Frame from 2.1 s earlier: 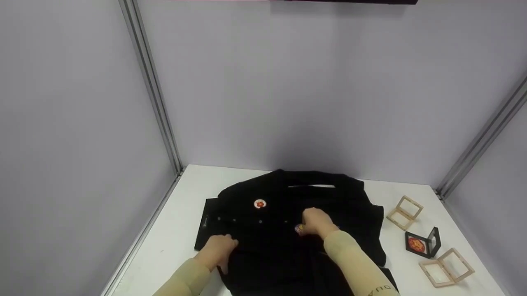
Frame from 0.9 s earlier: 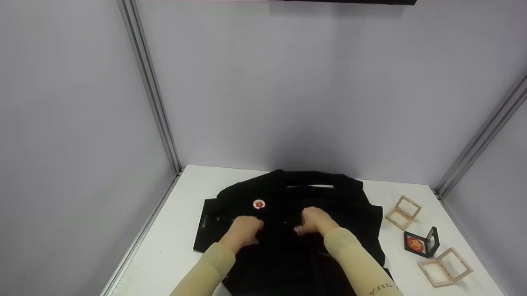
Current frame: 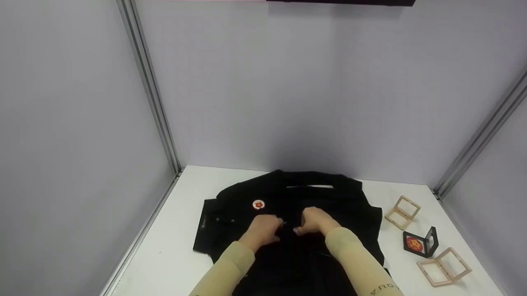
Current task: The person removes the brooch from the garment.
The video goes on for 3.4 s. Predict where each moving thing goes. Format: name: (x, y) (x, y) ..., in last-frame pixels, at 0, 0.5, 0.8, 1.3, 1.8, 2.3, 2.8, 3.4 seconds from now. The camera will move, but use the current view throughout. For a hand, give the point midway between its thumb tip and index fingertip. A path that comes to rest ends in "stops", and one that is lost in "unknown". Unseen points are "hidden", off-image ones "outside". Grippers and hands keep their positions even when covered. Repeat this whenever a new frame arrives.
left hand: (278, 234) (284, 234) (288, 233) (291, 229) (291, 228) (288, 227) (290, 224) (291, 222)

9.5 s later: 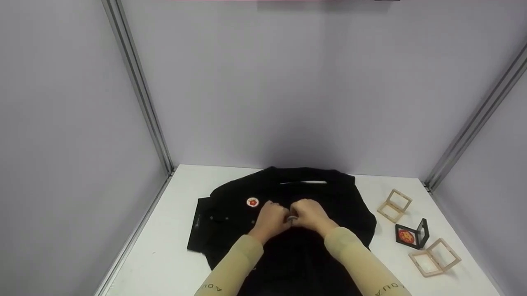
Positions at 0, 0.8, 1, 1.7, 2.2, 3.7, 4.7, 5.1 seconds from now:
round purple and yellow brooch: (292, 218) (291, 219) (292, 216) (292, 215) (291, 215) (309, 215) hidden hidden
left hand: (285, 221) (283, 222) (284, 220) (284, 216) (284, 217) (272, 235) (270, 243) (270, 243)
right hand: (292, 220) (290, 220) (290, 218) (291, 216) (290, 217) (311, 214) (320, 210) (327, 212)

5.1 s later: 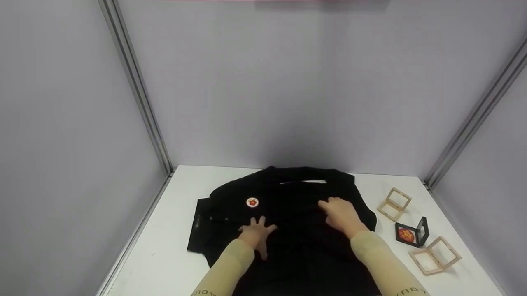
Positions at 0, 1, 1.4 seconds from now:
right hand: (326, 212) (342, 213) (362, 214)

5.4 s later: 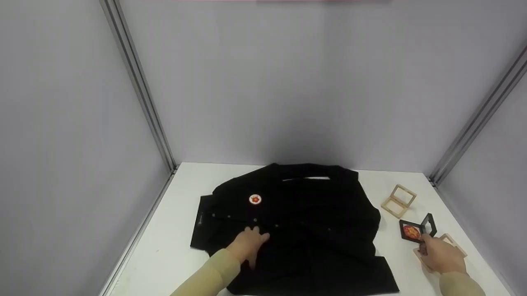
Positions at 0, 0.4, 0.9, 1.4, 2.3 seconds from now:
right hand: (419, 251) (420, 251) (424, 254) (421, 246) (379, 220)

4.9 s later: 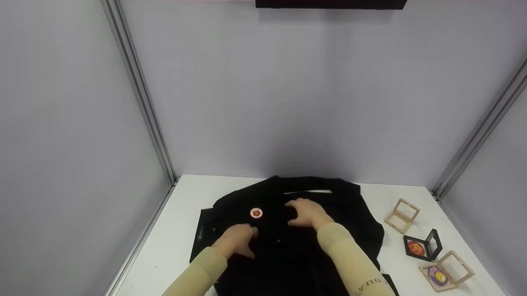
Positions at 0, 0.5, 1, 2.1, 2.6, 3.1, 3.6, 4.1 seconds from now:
left hand: (252, 249) (246, 230) (247, 223) (254, 222) (254, 221) (253, 225) (254, 221) (257, 218)
right hand: (287, 214) (280, 218) (277, 221) (277, 224) (276, 225) (275, 225) (275, 223) (275, 218)

